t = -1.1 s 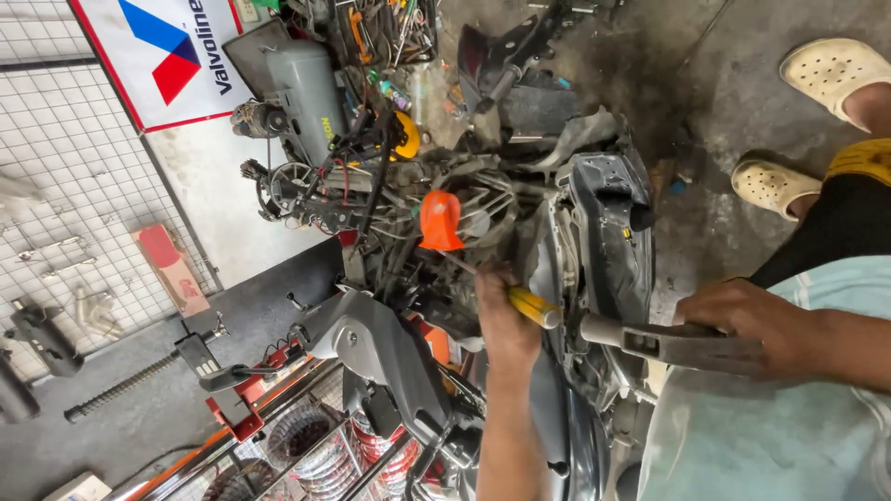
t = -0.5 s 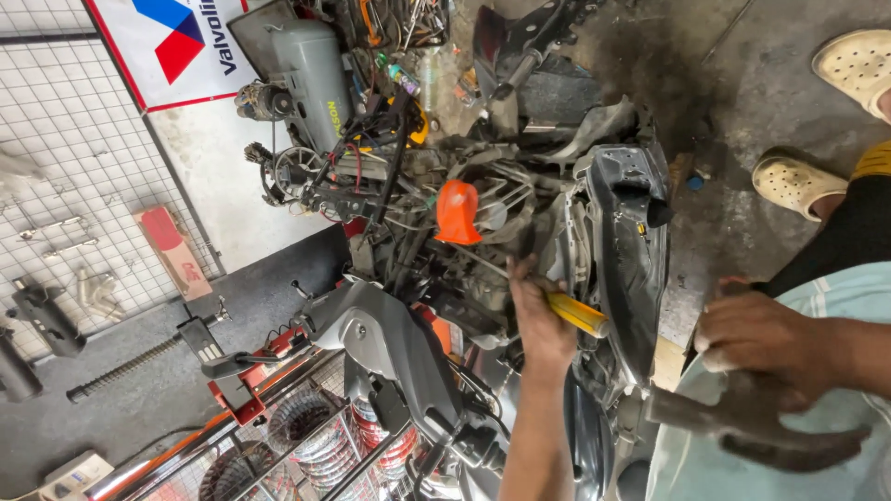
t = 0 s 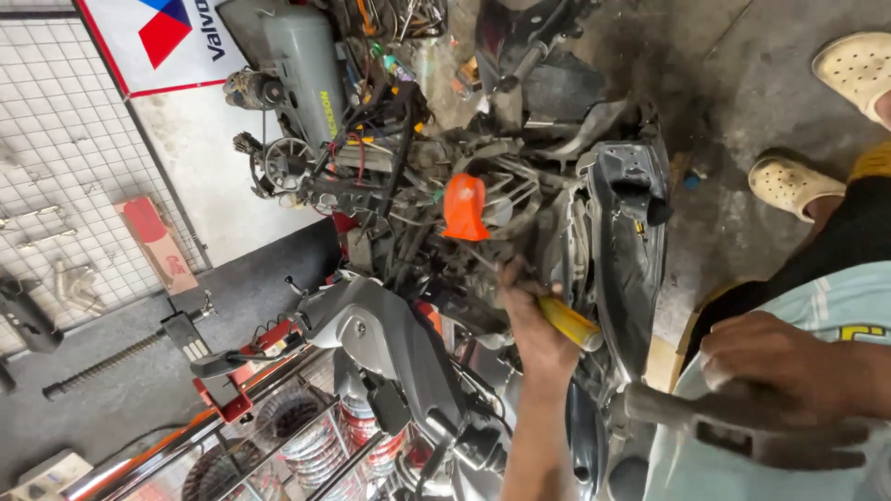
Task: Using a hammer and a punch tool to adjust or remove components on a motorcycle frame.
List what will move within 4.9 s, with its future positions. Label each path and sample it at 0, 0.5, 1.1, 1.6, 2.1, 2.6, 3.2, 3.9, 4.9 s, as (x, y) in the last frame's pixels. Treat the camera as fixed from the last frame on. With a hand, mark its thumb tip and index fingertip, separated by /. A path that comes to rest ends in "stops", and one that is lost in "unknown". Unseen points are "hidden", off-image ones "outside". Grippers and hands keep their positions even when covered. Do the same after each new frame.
metal claw hammer: (745, 424) (747, 423) (744, 419) (734, 418) (726, 416) (732, 430) (718, 365) (696, 360) (709, 374)
yellow-handled screwdriver punch: (540, 302) (531, 301) (537, 297) (528, 290) (533, 297) (514, 283) (556, 298) (562, 300) (536, 289)
left hand: (558, 280)/(544, 301) (554, 287)/(545, 299) (549, 281)/(545, 293) (540, 283)/(535, 292) (543, 281)/(540, 294) (522, 280)/(515, 271) (552, 301)/(562, 297) (560, 303)/(567, 294) (533, 294)/(543, 286)
right hand: (719, 393)/(720, 381) (731, 390)/(708, 392) (780, 396)/(795, 390) unknown

